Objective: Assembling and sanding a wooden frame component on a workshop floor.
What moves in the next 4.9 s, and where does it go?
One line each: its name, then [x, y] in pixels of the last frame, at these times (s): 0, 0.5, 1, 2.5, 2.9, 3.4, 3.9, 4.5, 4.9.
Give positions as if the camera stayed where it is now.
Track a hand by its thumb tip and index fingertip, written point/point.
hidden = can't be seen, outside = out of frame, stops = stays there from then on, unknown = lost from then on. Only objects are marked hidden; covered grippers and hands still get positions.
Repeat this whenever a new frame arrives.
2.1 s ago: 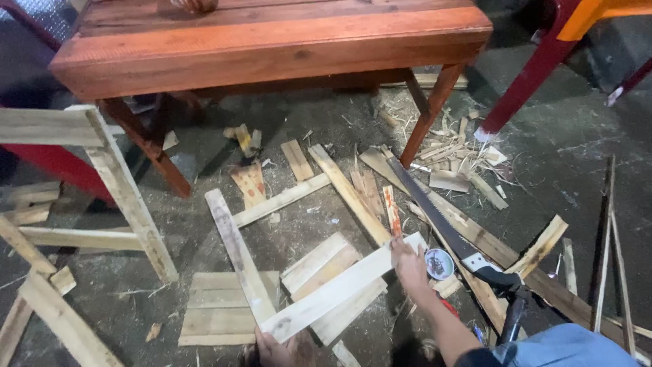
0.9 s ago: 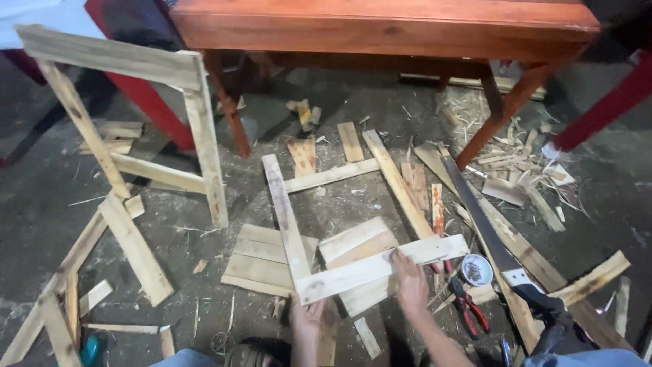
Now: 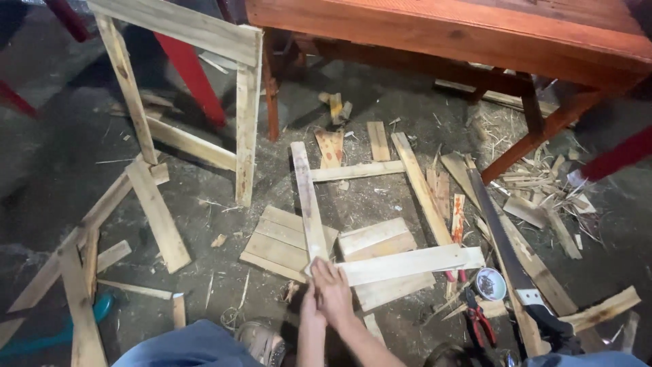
small piece of sandpaper: [317, 264] [350, 262] [353, 274] [436, 244] [437, 242] [438, 251] [404, 256] stops
left hand: [310, 278]/[323, 272] [298, 283]/[323, 273] [298, 279]/[323, 274] [362, 293]/[362, 261] [363, 291]/[360, 261] [363, 292]/[358, 261] [366, 290]/[358, 261] [364, 292]/[357, 261] [364, 295]/[356, 261]
right hand: [353, 283]/[345, 257] [362, 274]/[343, 256] [349, 276]/[342, 285] [430, 257]/[438, 243] [444, 272]/[443, 237] [433, 264]/[437, 249] [405, 272]/[399, 252] [414, 266]/[403, 245] [405, 272]/[401, 275]

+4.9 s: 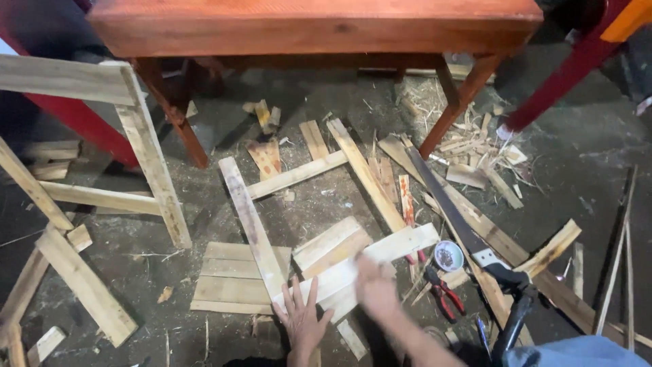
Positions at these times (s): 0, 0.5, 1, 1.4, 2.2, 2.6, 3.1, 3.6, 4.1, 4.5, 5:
small piece of sandpaper: [363, 257] [382, 239] [379, 246] [383, 238] [397, 239] [400, 234] [399, 231] [405, 229] [409, 241] [410, 238] [408, 231]
right hand: [366, 274]/[364, 279] [370, 254]/[382, 234] [366, 269]/[376, 243] [365, 260]/[379, 239] [374, 251]/[397, 235] [379, 247]/[400, 229] [403, 247]/[395, 226] [410, 242]/[404, 220] [423, 263]/[414, 236] [415, 256]/[412, 234] [419, 244]/[411, 221]

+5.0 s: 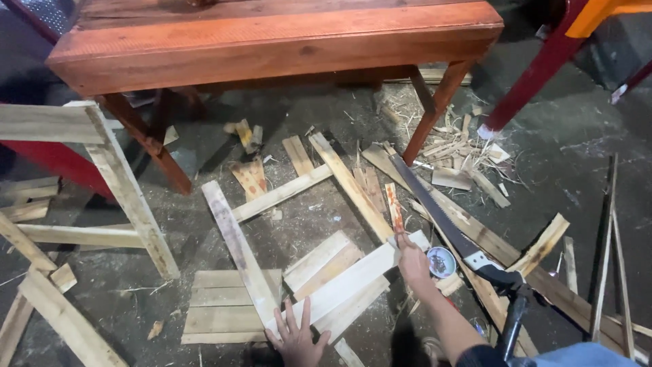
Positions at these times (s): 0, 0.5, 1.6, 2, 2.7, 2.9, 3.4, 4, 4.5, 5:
small piece of sandpaper: [396, 240] [397, 239] [393, 244] [392, 241] [405, 243] [396, 258] [404, 248] [406, 247] [356, 283] [360, 275]
right hand: [408, 252]/[399, 230] [411, 253]/[399, 231] [403, 264]/[393, 236] [406, 260]/[394, 232] [406, 245]/[407, 237] [400, 281]/[398, 251] [408, 265]/[406, 246] [409, 264]/[411, 242] [379, 304]/[361, 276] [380, 299]/[357, 269]

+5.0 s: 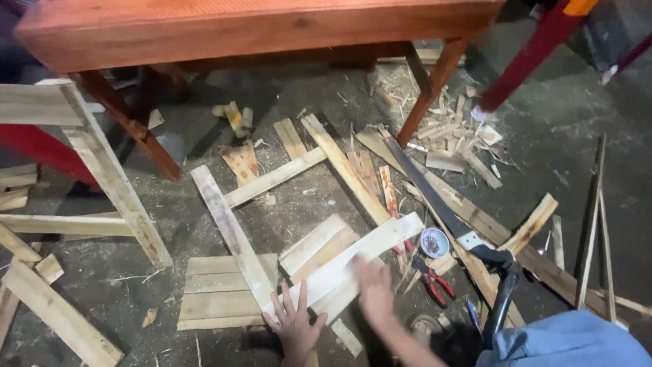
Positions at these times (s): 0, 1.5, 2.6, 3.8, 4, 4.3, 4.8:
small piece of sandpaper: [357, 262] [356, 243] [368, 234] [386, 215] [383, 220] [348, 255] hidden
right hand: [376, 284]/[354, 256] [375, 263]/[354, 238] [385, 250]/[376, 228] [389, 230]/[391, 213] [387, 238]/[384, 217] [366, 273]/[350, 250] [422, 231]/[426, 231]

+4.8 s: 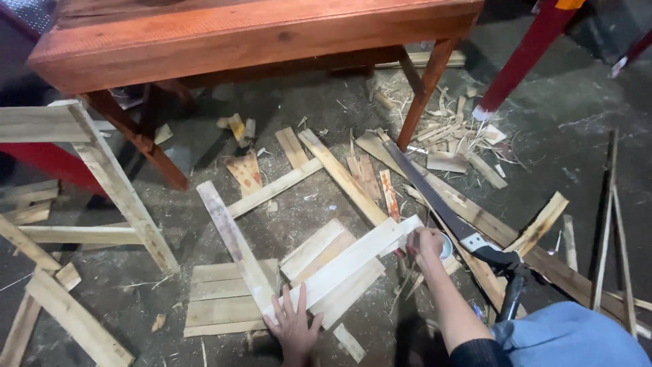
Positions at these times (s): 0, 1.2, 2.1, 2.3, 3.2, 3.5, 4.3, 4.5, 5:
wooden frame with wide pale crosspiece: [342, 265] [317, 278] [323, 278] [324, 278] [323, 277] [322, 277] [317, 282] [318, 280] [319, 278]
black claw hammer: [511, 296] [511, 296] [511, 296] [511, 296] [516, 291] [523, 284] [411, 253] [397, 268] [387, 267]
left hand: [322, 312]/[303, 287] [213, 341]/[206, 331] [334, 277]/[323, 257] [336, 279]/[324, 259] stops
right hand: [419, 230]/[423, 231] [368, 260]/[376, 259] [440, 271]/[452, 275] [436, 272]/[442, 280] [509, 310]/[525, 317] [513, 295]/[523, 307] [412, 265]/[410, 269] [402, 281]/[408, 282] [395, 278]/[399, 256]

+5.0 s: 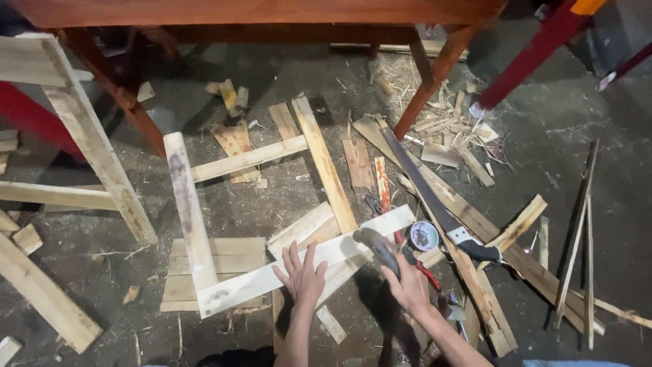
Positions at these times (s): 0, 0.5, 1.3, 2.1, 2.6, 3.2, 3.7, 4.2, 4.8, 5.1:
wooden frame with wide pale crosspiece: [308, 260] [309, 261] [310, 260] [309, 257] [309, 257] [315, 256] [315, 257] [311, 256] [320, 256] [324, 258]
black claw hammer: [385, 256] [389, 256] [507, 294] [526, 319] stops
left hand: [323, 264]/[316, 245] [323, 264]/[316, 246] [323, 263]/[316, 245] [246, 267]/[230, 263] [207, 293]/[201, 296] [209, 299]/[213, 298] [211, 301]/[203, 294] [208, 305]/[200, 296] [224, 273]/[201, 273] [244, 263]/[222, 255]
right hand: [385, 267]/[391, 246] [387, 266]/[392, 262] [499, 287]/[518, 289] [358, 241]/[367, 238] [360, 243]/[362, 243] [367, 234]/[368, 237] [434, 233]/[434, 229] [464, 266]/[468, 260] [489, 255]/[487, 253] [521, 315]/[519, 314]

